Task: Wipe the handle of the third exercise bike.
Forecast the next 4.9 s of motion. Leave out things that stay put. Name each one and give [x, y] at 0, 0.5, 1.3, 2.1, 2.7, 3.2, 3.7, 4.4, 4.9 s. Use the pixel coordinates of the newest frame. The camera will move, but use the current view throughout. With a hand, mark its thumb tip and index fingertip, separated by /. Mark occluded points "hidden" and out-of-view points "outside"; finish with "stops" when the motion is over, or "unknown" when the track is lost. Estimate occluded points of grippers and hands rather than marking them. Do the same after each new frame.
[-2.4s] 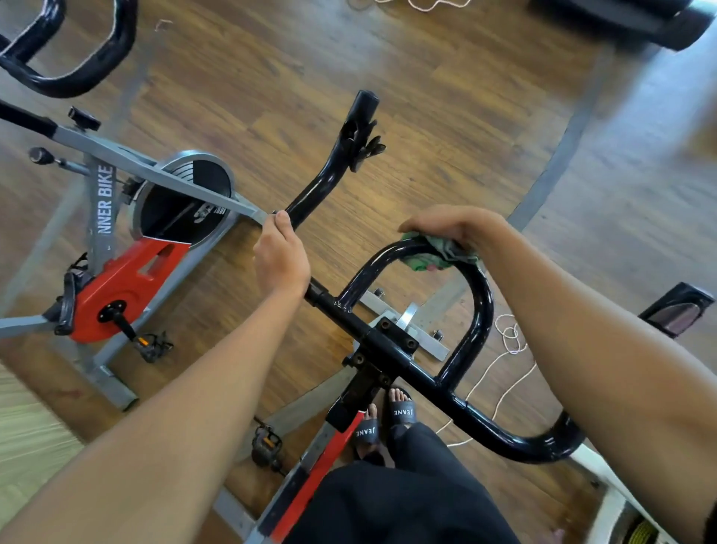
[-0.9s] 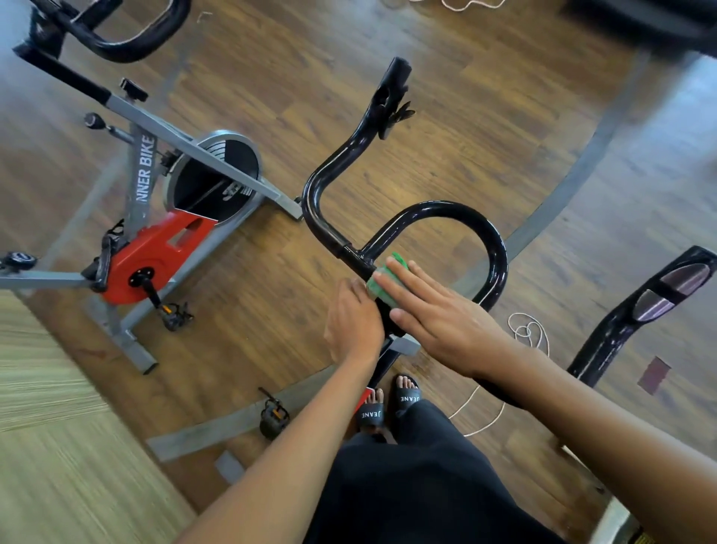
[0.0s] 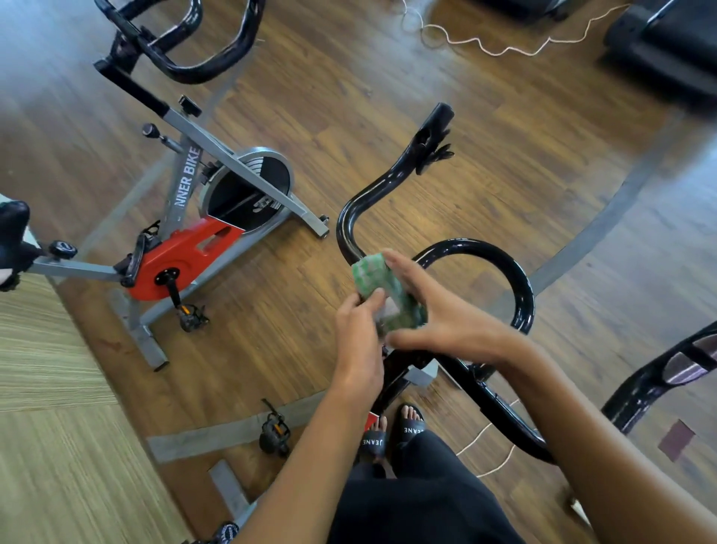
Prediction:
green cleaning cloth: [387, 294] [396, 274] [361, 199] [411, 179] [427, 152] [430, 137] [440, 99] [394, 175] [352, 255]
left hand: [382, 293]/[388, 281] [394, 264]/[357, 249] [365, 206]/[336, 174] [398, 195]/[411, 154] [421, 164]/[427, 116] [428, 152]/[426, 107] [443, 101]/[436, 91] [412, 138]/[416, 170] [329, 232]/[361, 248]
right hand: [388, 334]/[377, 258] [438, 225]/[441, 233] [450, 227]/[448, 250] [450, 225]/[446, 246] [448, 226]/[446, 245] [446, 227]/[445, 244] [443, 227]/[442, 244] [441, 229]/[442, 245] [447, 226]/[445, 247]

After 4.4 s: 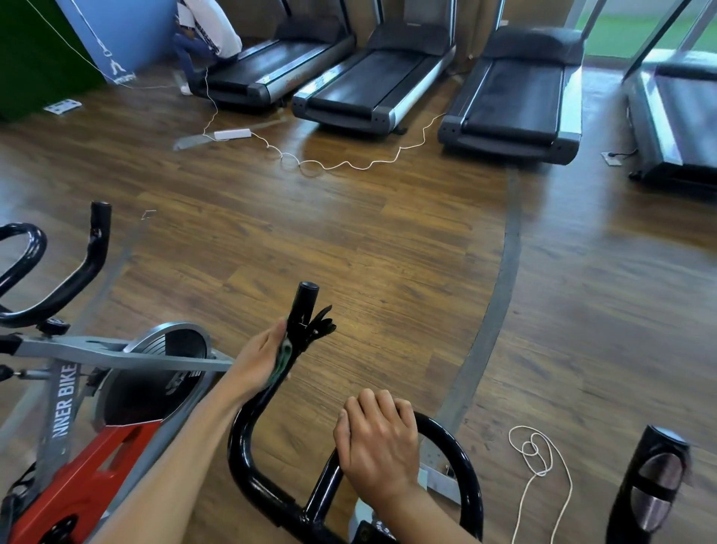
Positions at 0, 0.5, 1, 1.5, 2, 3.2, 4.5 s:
green cleaning cloth: [281, 361] [259, 479] [310, 515] [233, 493] hidden [507, 501] [390, 474]
left hand: [286, 321]/[305, 342] [221, 464]/[268, 463] [245, 506]/[287, 491] [225, 500]/[234, 478] [368, 388]/[362, 414] [519, 524]/[481, 452] [341, 487]/[352, 488]
right hand: [347, 410]/[356, 426] [352, 405]/[360, 426] [355, 408]/[364, 431] [345, 413]/[359, 435] [391, 385]/[380, 395] [600, 468]/[675, 429] [592, 478]/[664, 445]

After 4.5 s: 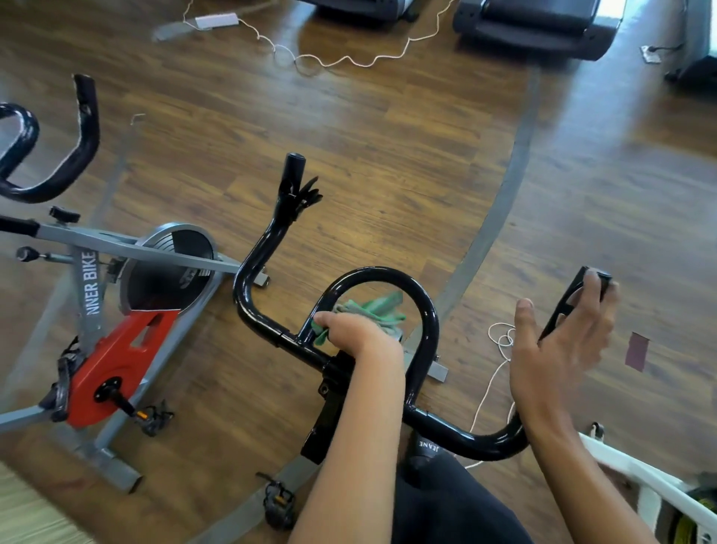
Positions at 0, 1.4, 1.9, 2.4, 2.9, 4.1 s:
green cleaning cloth: [367, 314] [322, 370] [336, 374] [306, 343] [308, 260] [318, 190]
left hand: [325, 317]/[337, 327] [308, 348]/[335, 340] [310, 368]/[314, 369] [330, 326]/[335, 316] [273, 217]/[314, 229] [276, 152]/[293, 152]
right hand: [526, 304]/[589, 275] [310, 396]/[314, 353] [363, 338]/[345, 338] [338, 303]/[294, 332] [288, 245]/[291, 239] [310, 172]/[318, 164]

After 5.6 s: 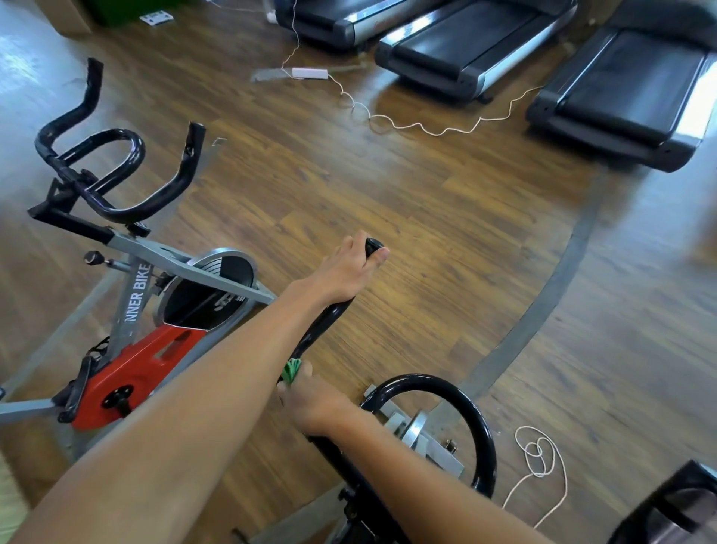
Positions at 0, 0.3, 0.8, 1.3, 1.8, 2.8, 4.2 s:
green cleaning cloth: [291, 371] [303, 371] [394, 373] [480, 516] outside outside outside
left hand: [385, 249]/[371, 254] [364, 253]/[342, 233] [305, 363]/[289, 336] [388, 404]/[376, 378] [479, 479]/[464, 488] [563, 525]/[564, 531] [655, 503]/[664, 504]
right hand: [286, 384]/[305, 363] [310, 380]/[305, 357] [394, 376]/[394, 368] [483, 484]/[460, 483] outside/[482, 537] outside outside

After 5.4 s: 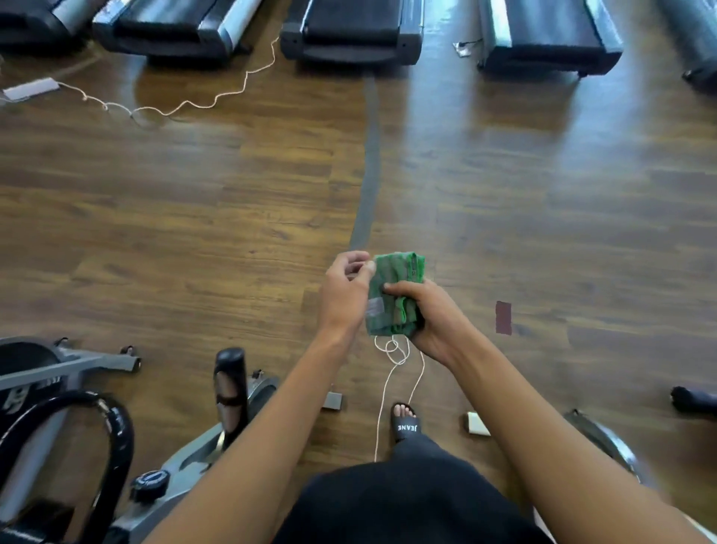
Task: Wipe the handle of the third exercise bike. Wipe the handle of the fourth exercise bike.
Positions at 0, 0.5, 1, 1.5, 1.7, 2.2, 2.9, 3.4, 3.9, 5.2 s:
green cleaning cloth: [394, 294] [305, 180] [128, 139] outside outside outside outside outside outside outside
left hand: [367, 265]/[370, 258] [278, 168]/[280, 169] [102, 142]/[110, 146] outside outside outside outside outside outside outside
right hand: [384, 293]/[373, 278] [293, 167]/[282, 168] [102, 122]/[97, 140] outside outside outside outside outside outside outside

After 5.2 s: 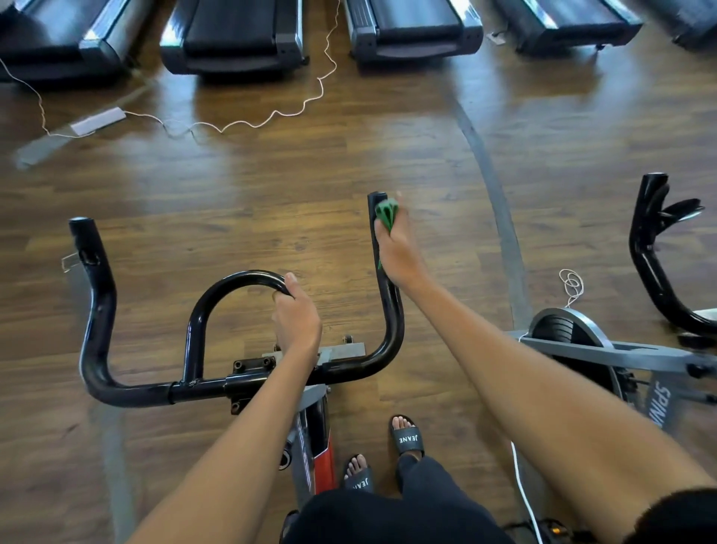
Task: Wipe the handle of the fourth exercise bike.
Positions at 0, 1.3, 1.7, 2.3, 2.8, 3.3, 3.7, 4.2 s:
green cleaning cloth: [387, 214] [363, 378] [366, 208] [378, 287] [353, 367] [364, 365] [393, 284] [365, 287]
left hand: [286, 271]/[299, 295] [288, 274]/[300, 294] [286, 277]/[297, 294] [290, 277]/[293, 295] [264, 336]/[266, 363] [265, 342]/[266, 369] [280, 323]/[276, 324] [371, 267]/[390, 262]
right hand: [378, 221]/[394, 194] [379, 360]/[387, 355] [379, 226]/[366, 189] [379, 306]/[362, 284] [341, 385]/[337, 345] [357, 379]/[350, 340] [392, 287]/[382, 267] [370, 258]/[374, 250]

